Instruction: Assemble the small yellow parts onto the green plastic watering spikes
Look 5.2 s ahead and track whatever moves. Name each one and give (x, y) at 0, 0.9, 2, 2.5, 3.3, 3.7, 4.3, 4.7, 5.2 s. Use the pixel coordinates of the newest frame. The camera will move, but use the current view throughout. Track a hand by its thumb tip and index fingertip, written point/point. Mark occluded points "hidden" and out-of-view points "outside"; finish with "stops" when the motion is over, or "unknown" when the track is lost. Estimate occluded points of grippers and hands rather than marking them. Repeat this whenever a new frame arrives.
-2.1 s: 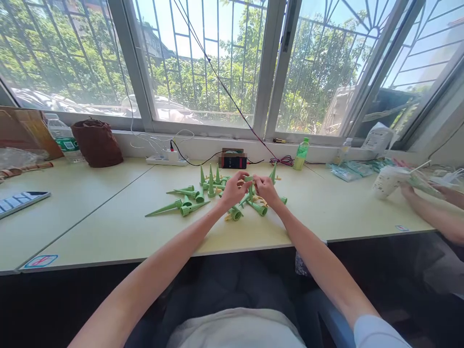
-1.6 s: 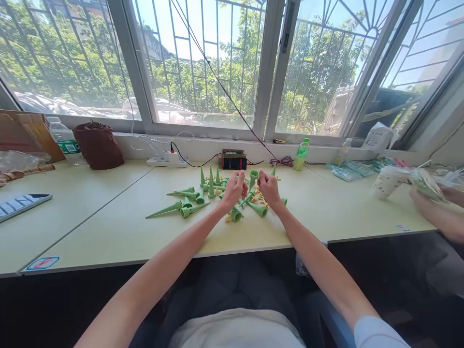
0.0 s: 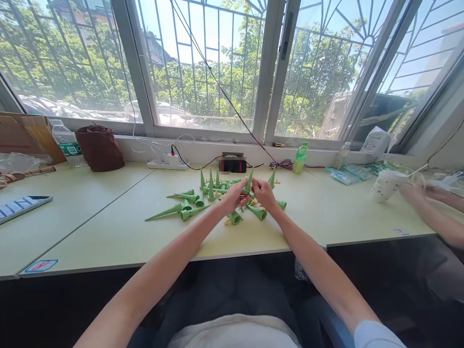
left hand: (248, 175)/(251, 189) (253, 189)/(251, 179) (254, 188)/(248, 173) (251, 190)/(257, 181) (254, 187)/(248, 192) (252, 190)/(250, 193) (255, 187)/(248, 193) (254, 191)/(247, 194) (254, 187)/(249, 192)

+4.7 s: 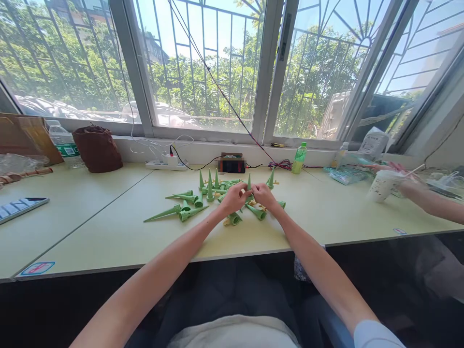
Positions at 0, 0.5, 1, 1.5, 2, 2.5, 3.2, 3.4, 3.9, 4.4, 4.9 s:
green plastic watering spike: (249, 186) (248, 193) (246, 186) (248, 185) (248, 184) (248, 185) (243, 184) (243, 184) (243, 184) (238, 182) (243, 184)
left hand: (253, 191)/(246, 195) (253, 187)/(248, 193) (251, 186)/(249, 190) (252, 188)/(251, 190) (252, 186)/(249, 192) (250, 183)/(250, 191) (251, 185)/(245, 190) (251, 186)/(244, 190) (251, 184)/(243, 190) (245, 181)/(241, 188) (248, 186)/(246, 192)
right hand: (250, 184)/(257, 194) (249, 183)/(258, 193) (244, 185)/(254, 194) (243, 188)/(254, 195) (242, 188)/(253, 195) (242, 188)/(254, 195) (243, 185)/(246, 198) (243, 186)/(247, 198) (243, 184)/(246, 198) (247, 195)/(247, 197) (247, 198)/(244, 197)

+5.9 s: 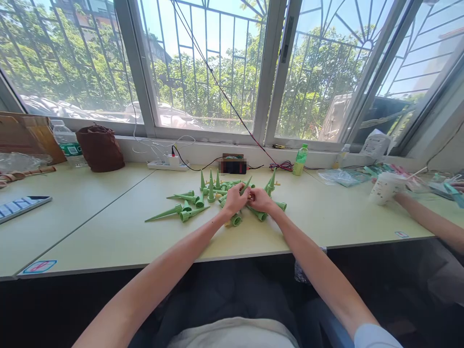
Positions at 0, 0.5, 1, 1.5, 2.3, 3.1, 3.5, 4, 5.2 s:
green plastic watering spike: (246, 187) (246, 187) (248, 187) (248, 188) (248, 189) (248, 188) (248, 188) (241, 183) (231, 179)
left hand: (250, 187)/(248, 193) (251, 188)/(249, 194) (251, 189)/(247, 196) (253, 190)/(247, 197) (253, 191)/(247, 198) (252, 189)/(247, 197) (252, 189)/(247, 196) (246, 181)/(241, 191) (237, 174)/(236, 185)
right hand: (249, 201)/(247, 201) (250, 201)/(246, 199) (249, 202)/(248, 200) (250, 202)/(249, 200) (251, 201)/(249, 201) (248, 202)/(248, 204) (247, 202)/(247, 204) (245, 201)/(245, 202) (255, 194)/(256, 197)

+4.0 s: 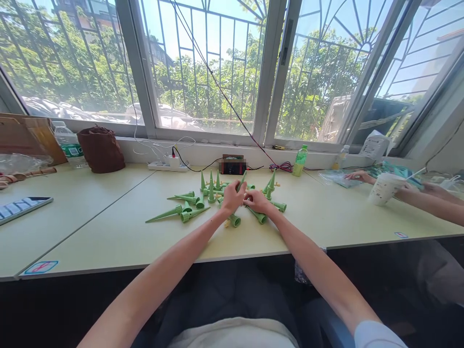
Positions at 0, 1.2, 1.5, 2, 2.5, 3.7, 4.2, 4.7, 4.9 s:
green plastic watering spike: (241, 184) (231, 180) (231, 179) (233, 180) (234, 180) (236, 180) stops
green plastic watering spike: (258, 216) (258, 216) (258, 216) (260, 217) (244, 221) stops
left hand: (246, 182)/(241, 192) (237, 175)/(236, 185) (238, 175)/(236, 185) (240, 175)/(237, 187) (240, 176)/(238, 187) (242, 178)/(239, 189) stops
right hand: (245, 201)/(245, 203) (255, 195)/(256, 198) (258, 187)/(257, 191) (248, 207)/(248, 207) (245, 205)/(244, 206) (258, 190)/(252, 189) (259, 194)/(251, 190) stops

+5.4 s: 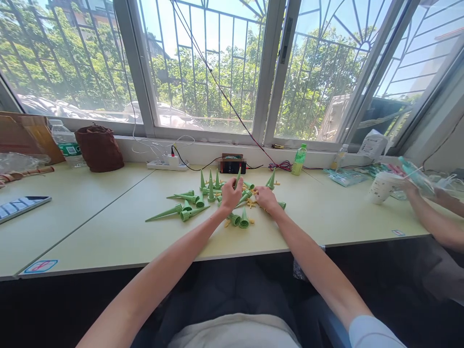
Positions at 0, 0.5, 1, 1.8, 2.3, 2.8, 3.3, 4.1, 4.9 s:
right hand: (257, 195)/(253, 193) (254, 193)/(253, 194) (249, 183)/(248, 183) (244, 186)/(243, 186) (243, 186)/(243, 188) (242, 187)/(244, 190) (242, 187)/(246, 194) stops

